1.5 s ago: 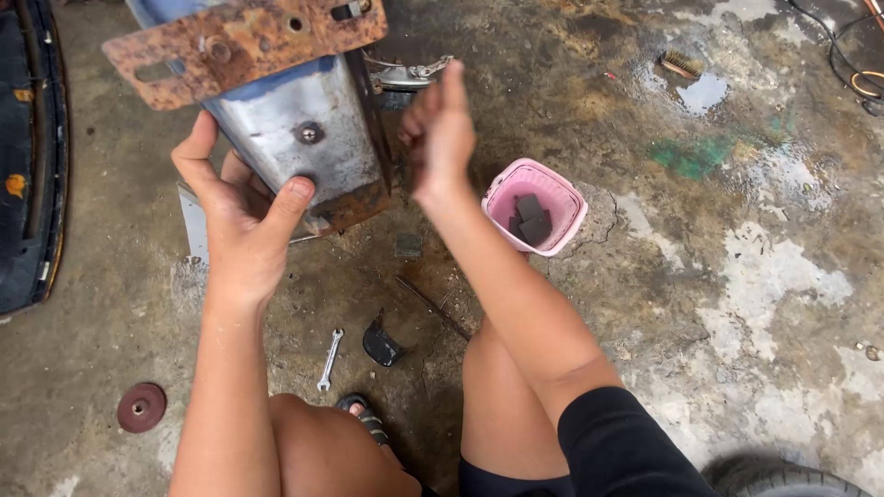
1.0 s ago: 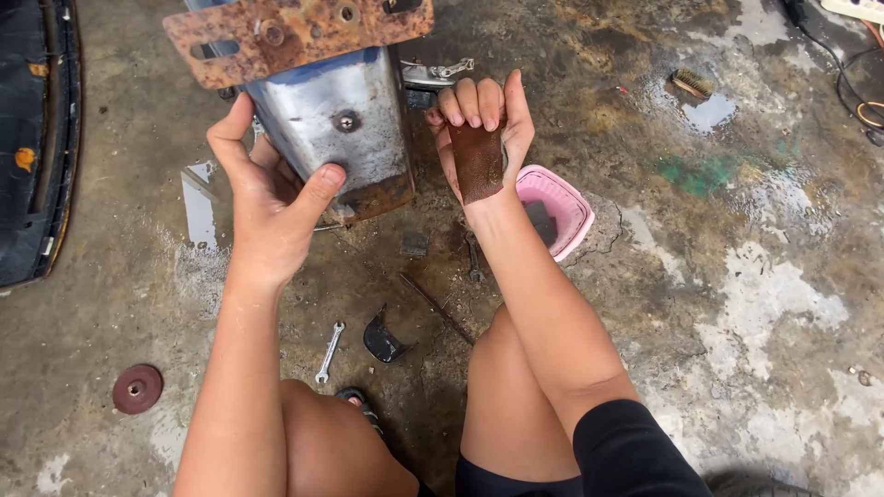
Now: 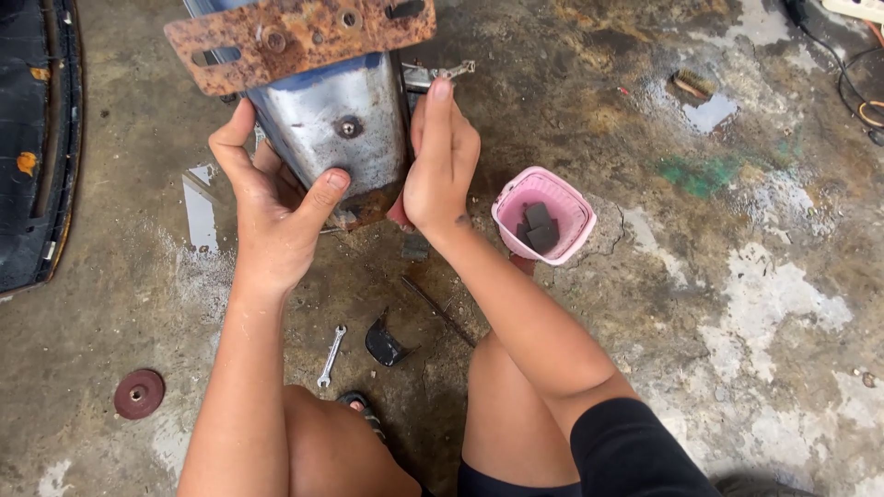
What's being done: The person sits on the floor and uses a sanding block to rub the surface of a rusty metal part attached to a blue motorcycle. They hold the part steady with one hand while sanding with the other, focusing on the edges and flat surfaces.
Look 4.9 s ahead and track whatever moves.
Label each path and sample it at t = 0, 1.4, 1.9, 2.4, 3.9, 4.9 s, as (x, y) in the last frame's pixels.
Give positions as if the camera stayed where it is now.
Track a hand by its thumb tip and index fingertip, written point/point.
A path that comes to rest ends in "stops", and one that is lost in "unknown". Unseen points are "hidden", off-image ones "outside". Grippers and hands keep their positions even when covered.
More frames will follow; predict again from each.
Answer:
reddish-brown sandpaper piece: (399, 210) (422, 176) (425, 131) (426, 133) (392, 155) (366, 123)
right hand: (443, 93)/(424, 150) (360, 302)/(430, 163) (343, 262)/(432, 129) (345, 259)/(436, 131) (303, 280)/(412, 103) (264, 247)/(389, 68)

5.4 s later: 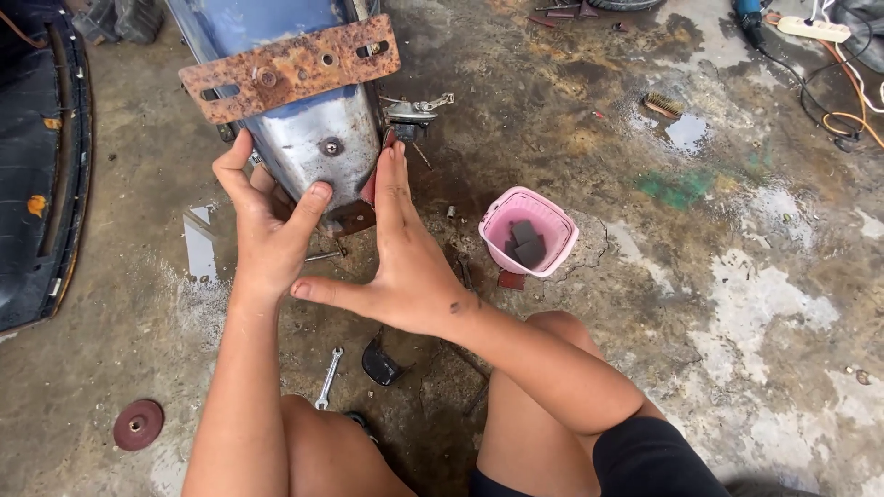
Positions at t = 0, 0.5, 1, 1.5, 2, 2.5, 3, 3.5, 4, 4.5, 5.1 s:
reddish-brown sandpaper piece: (374, 174) (381, 202) (380, 187) (395, 174) (396, 191) (419, 178) (416, 183) (402, 198) (407, 219) (405, 219) (402, 195)
right hand: (306, 290)/(389, 150) (310, 306)/(400, 166) (308, 280)/(396, 150) (332, 273)/(402, 166) (362, 250)/(399, 156) (424, 201)/(415, 160) (414, 211)/(412, 161) (399, 217)/(400, 167) (408, 224)/(409, 193) (411, 202)/(414, 179) (411, 182)/(403, 186)

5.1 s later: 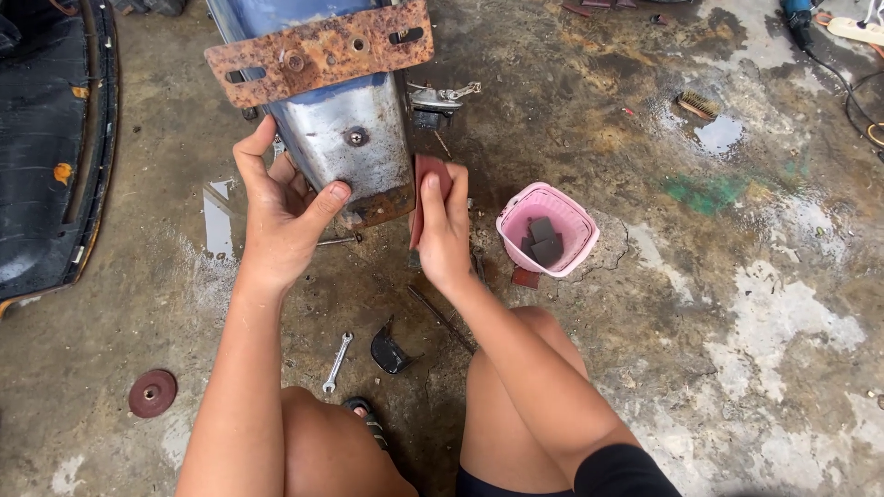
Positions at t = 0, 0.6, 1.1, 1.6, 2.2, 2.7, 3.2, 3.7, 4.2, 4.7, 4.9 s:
reddish-brown sandpaper piece: (424, 191) (426, 203) (427, 179) (430, 173) (431, 187) (435, 186) (431, 156) (437, 190) (432, 180) (434, 182) (439, 197)
right hand: (435, 178)/(425, 181) (430, 188)/(424, 193) (430, 162)/(421, 177) (425, 160)/(422, 167) (421, 181)/(421, 182) (427, 175)/(426, 184) (429, 145)/(423, 153) (430, 183)/(431, 191) (428, 161)/(421, 175) (429, 167)/(420, 179) (429, 183)/(429, 193)

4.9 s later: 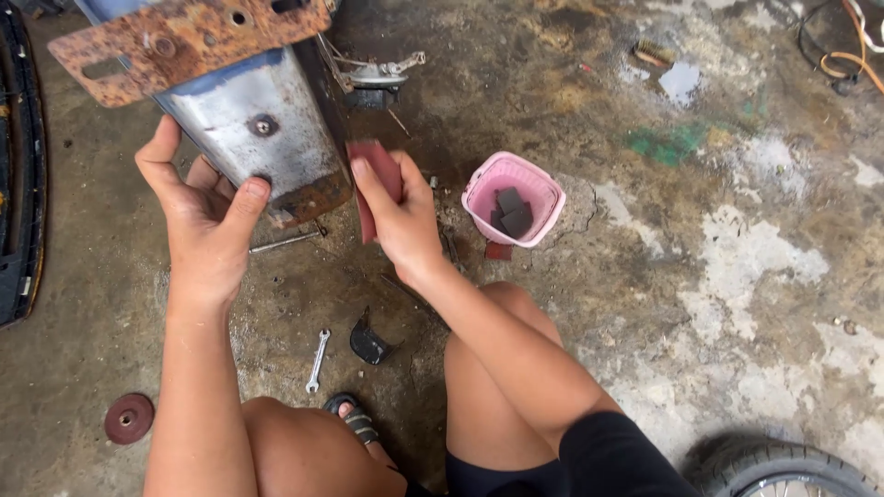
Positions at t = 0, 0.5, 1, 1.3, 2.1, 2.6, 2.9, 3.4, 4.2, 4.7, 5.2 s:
reddish-brown sandpaper piece: (373, 179) (369, 140) (369, 159) (366, 154) (366, 139) (372, 163) (376, 167) (366, 150) (356, 168) (362, 183) (343, 169)
right hand: (358, 167)/(362, 177) (352, 126)/(359, 133) (358, 149)/(361, 160) (354, 137)/(360, 141) (353, 123)/(363, 140) (359, 150)/(360, 161) (366, 146)/(375, 174) (362, 138)/(351, 171) (359, 152)/(351, 195) (357, 166)/(361, 208) (341, 155)/(363, 200)

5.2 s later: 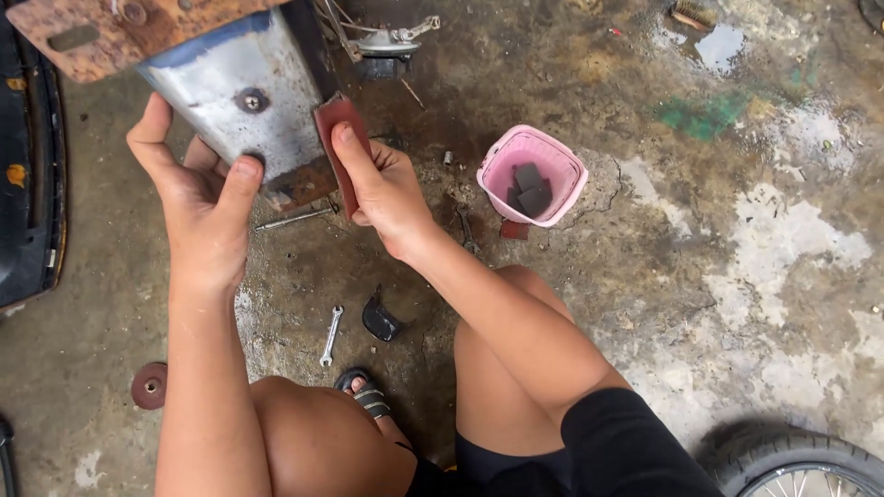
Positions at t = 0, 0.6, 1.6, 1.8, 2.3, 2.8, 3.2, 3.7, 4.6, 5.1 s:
reddish-brown sandpaper piece: (340, 146) (350, 134) (349, 178) (353, 157) (351, 113) (354, 132) (357, 137) (324, 89) (302, 73) (326, 147)
right hand: (337, 131)/(363, 180) (349, 110)/(358, 165) (353, 149)/(348, 216) (354, 129)/(360, 198) (349, 90)/(368, 138) (357, 114)/(367, 117) (369, 131)/(353, 99) (288, 237)/(336, 85) (270, 225)/(319, 61) (281, 273)/(329, 121)

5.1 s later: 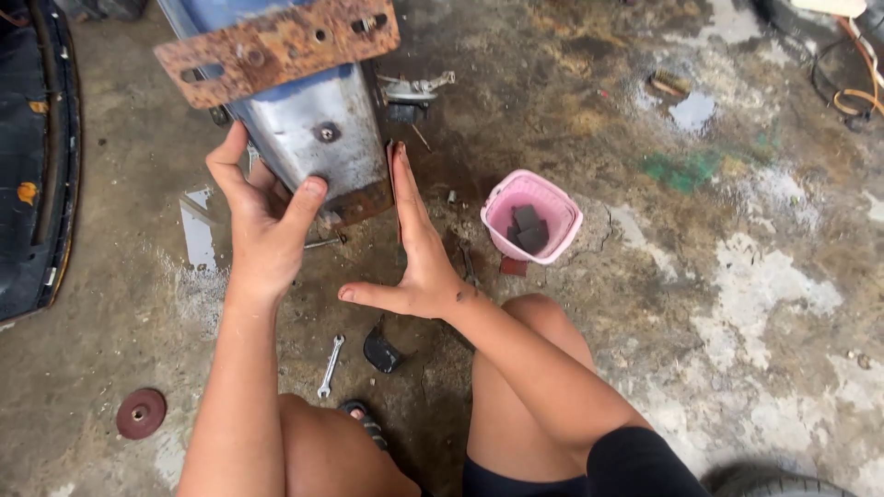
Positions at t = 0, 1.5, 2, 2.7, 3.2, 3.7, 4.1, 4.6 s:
reddish-brown sandpaper piece: (394, 179) (380, 126) (387, 176) (383, 161) hidden hidden hidden hidden
left hand: (314, 183)/(251, 136) (313, 183)/(249, 136) (310, 184)/(248, 137) (315, 183)/(250, 139) (321, 183)/(244, 126) (321, 190)/(248, 137) (313, 185)/(244, 135) (299, 186)/(232, 131)
right hand: (343, 286)/(398, 159) (330, 256)/(393, 115) (342, 292)/(393, 153) (336, 286)/(392, 147) (331, 239)/(384, 115) (326, 271)/(382, 135) (325, 241)/(375, 114) (309, 298)/(371, 154)

